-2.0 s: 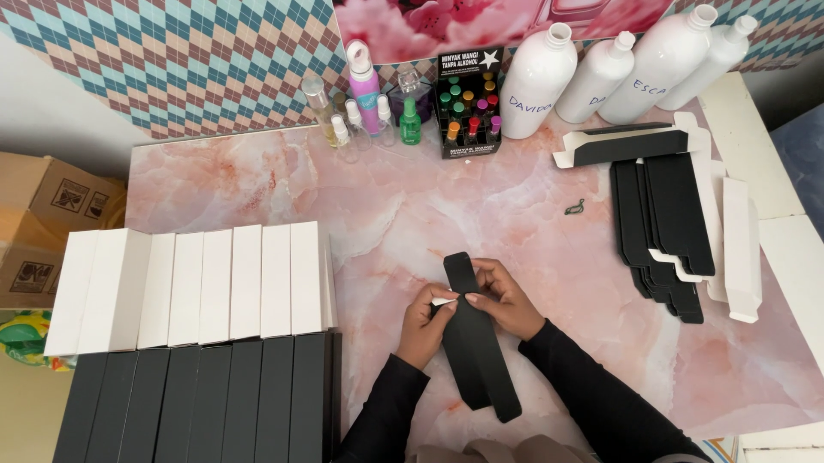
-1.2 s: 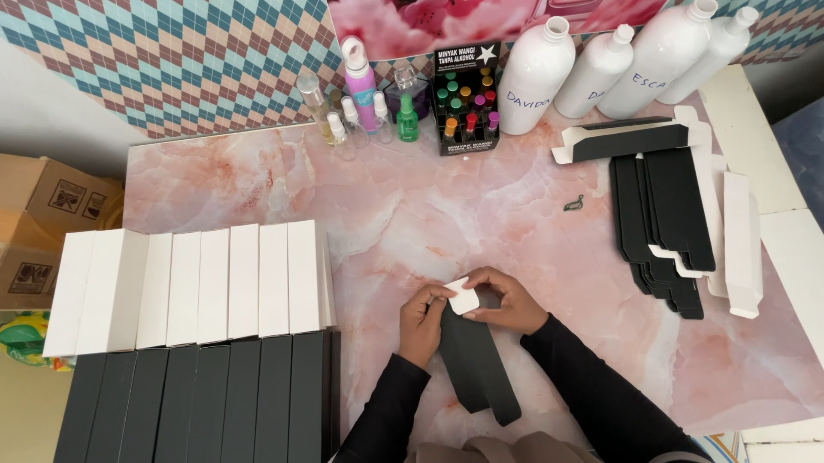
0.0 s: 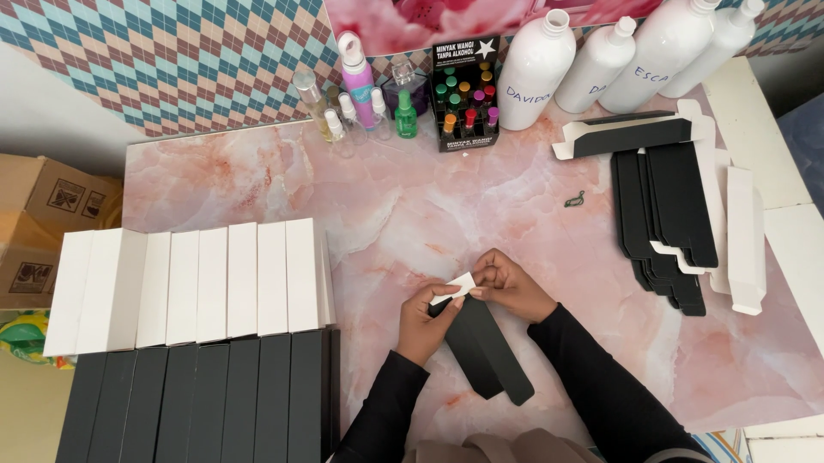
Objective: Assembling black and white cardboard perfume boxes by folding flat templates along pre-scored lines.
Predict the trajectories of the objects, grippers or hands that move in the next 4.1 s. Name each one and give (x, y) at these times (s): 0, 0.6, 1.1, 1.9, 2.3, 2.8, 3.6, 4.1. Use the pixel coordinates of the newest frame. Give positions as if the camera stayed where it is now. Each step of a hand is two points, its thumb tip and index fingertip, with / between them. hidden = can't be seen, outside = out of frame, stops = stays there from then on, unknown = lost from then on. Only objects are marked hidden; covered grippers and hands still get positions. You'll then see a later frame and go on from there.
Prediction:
black cardboard perfume box: (480, 342) (478, 277) (442, 290) (468, 336) (468, 338) (470, 338) (479, 341) (479, 338)
left hand: (460, 296)/(460, 284) (456, 300)/(452, 271) (429, 278)/(426, 261) (455, 293)/(450, 267) (457, 299)/(437, 256) (456, 297)/(449, 283) (480, 318)/(460, 296) (451, 291)/(456, 281)
right hand: (473, 291)/(473, 270) (503, 253)/(506, 230) (490, 262)/(479, 252) (475, 288)/(479, 282) (475, 289)/(484, 278) (474, 286)/(479, 271) (473, 286)/(465, 284) (473, 285)/(459, 287)

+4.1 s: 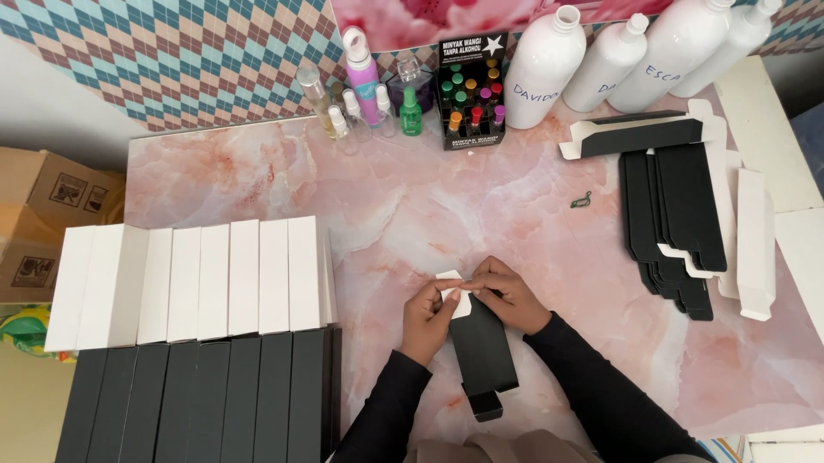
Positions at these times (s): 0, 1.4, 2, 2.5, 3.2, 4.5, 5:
black cardboard perfume box: (480, 341) (472, 340) (465, 334) (465, 339) (467, 340) (463, 346) (470, 394)
left hand: (453, 293)/(458, 283) (451, 286)/(459, 268) (448, 291)/(449, 275) (463, 297)/(448, 274) (464, 299)/(450, 270) (434, 283)/(440, 271) (375, 397)/(421, 308)
right hand: (475, 287)/(461, 289) (454, 301)/(460, 290) (465, 293)/(476, 271) (476, 287)/(470, 268) (467, 287)/(461, 268) (483, 293)/(480, 278) (494, 437)/(462, 355)

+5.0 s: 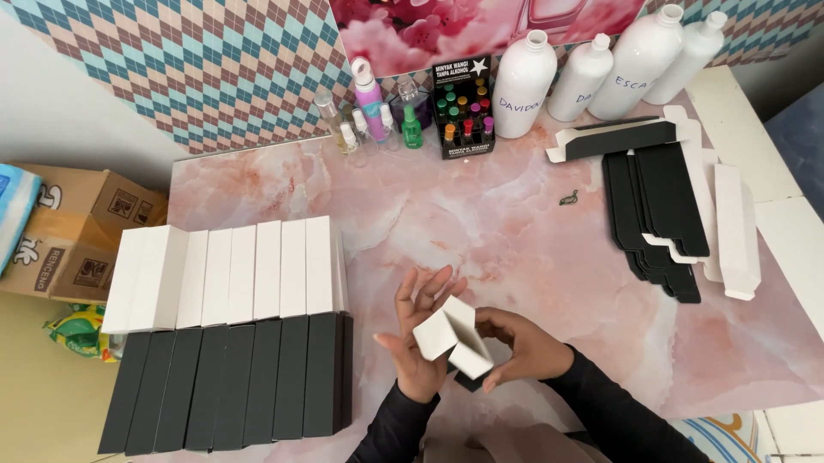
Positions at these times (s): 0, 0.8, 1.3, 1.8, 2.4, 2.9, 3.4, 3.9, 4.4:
black cardboard perfume box: (462, 347) (482, 321) (468, 308) (431, 294) (483, 299) (470, 315) (460, 308) stops
left hand: (379, 339)/(418, 271) (470, 327)/(470, 311) (486, 331)/(462, 289) (400, 287)/(425, 273) (451, 308)/(487, 333) (479, 337)/(452, 278) (474, 332)/(433, 286) (466, 331)/(438, 298) (459, 328)/(454, 301)
right hand: (486, 388)/(459, 324) (478, 325)/(477, 293) (473, 327)/(471, 291) (514, 313)/(496, 281) (486, 311)/(480, 293) (481, 317)/(477, 291) (482, 330)/(489, 288) (469, 329)/(463, 302) (473, 332)/(474, 297)

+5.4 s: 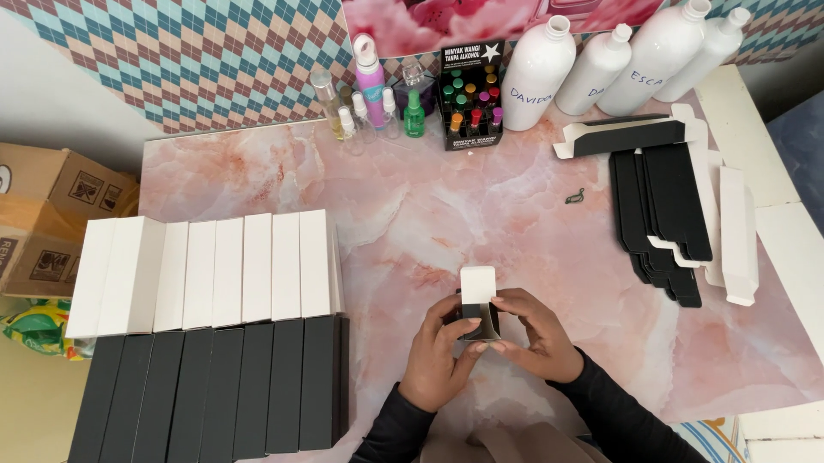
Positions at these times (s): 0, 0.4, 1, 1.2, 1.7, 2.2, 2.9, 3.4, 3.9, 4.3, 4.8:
black cardboard perfume box: (476, 320) (474, 316) (481, 320) (482, 319) (484, 319) (484, 314) (481, 315) (480, 312) (483, 280) (456, 318) (473, 324)
left hand: (480, 342)/(475, 318) (485, 329)/(489, 326) (487, 340)/(470, 322) (479, 336)/(477, 322) (473, 332)/(474, 315) (471, 334)/(474, 307) (484, 339)/(472, 323) (479, 339)/(484, 326) (461, 337)/(448, 318) (463, 335)/(437, 293) (471, 341)/(455, 314)
right hand: (497, 342)/(493, 299) (486, 339)/(486, 295) (493, 343)/(483, 312) (499, 332)/(484, 312) (496, 325)/(491, 327) (501, 337)/(496, 306) (500, 338)/(494, 325) (496, 339)/(487, 330) (532, 315)/(571, 303) (474, 358)/(475, 311) (491, 341)/(486, 312)

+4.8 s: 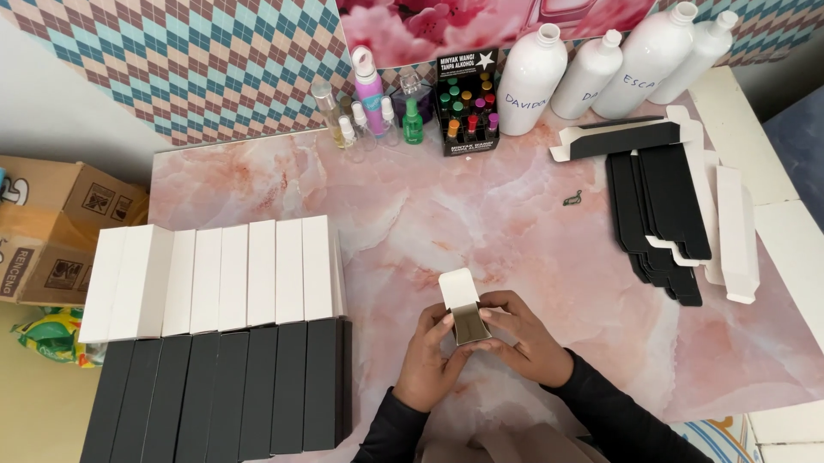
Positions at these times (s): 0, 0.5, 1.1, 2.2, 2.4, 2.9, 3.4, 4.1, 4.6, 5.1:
black cardboard perfume box: (469, 324) (476, 321) (479, 322) (477, 317) stops
left hand: (468, 342)/(451, 315) (474, 342)/(474, 313) (481, 341)/(459, 314) (456, 335)/(433, 284) (470, 365)/(439, 299) (490, 366)/(468, 309) (492, 371)/(464, 315) (485, 372)/(462, 309) (491, 373)/(466, 312) (488, 374)/(467, 318)
right hand: (488, 341)/(481, 312) (487, 340)/(479, 314) (493, 347)/(499, 316) (493, 278)/(487, 253) (493, 283)/(496, 250) (474, 256)/(488, 251) (467, 327)/(474, 259) (486, 288)/(499, 246) (473, 256)/(488, 252) (476, 328)/(477, 255)

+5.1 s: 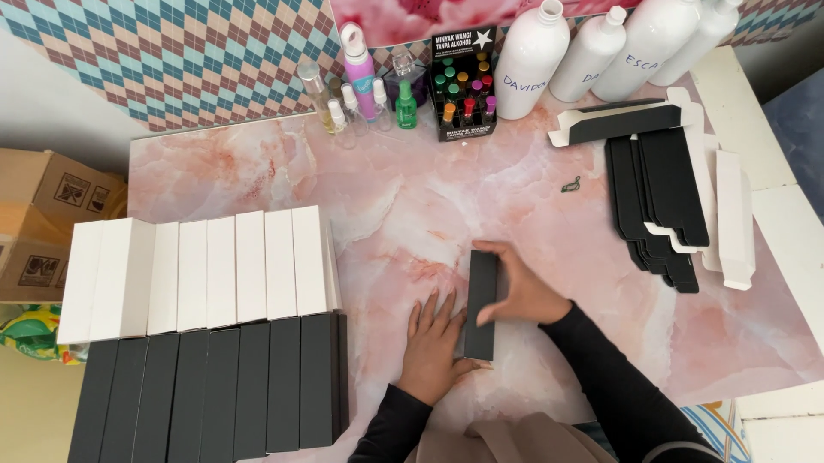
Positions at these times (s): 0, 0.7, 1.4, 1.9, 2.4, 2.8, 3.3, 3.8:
left hand: (489, 365)/(467, 309) (486, 364)/(467, 300) (494, 366)/(466, 302) (494, 364)/(464, 302) (475, 356)/(460, 297) (488, 360)/(469, 311) (488, 360)/(467, 309) (502, 377)/(503, 329)
right hand: (477, 320)/(477, 244) (500, 234)/(500, 232) (483, 243)/(488, 246) (469, 257)/(481, 238) (495, 277)/(504, 245) (472, 292)/(487, 237) (482, 287)/(497, 243) (495, 256)/(488, 251)

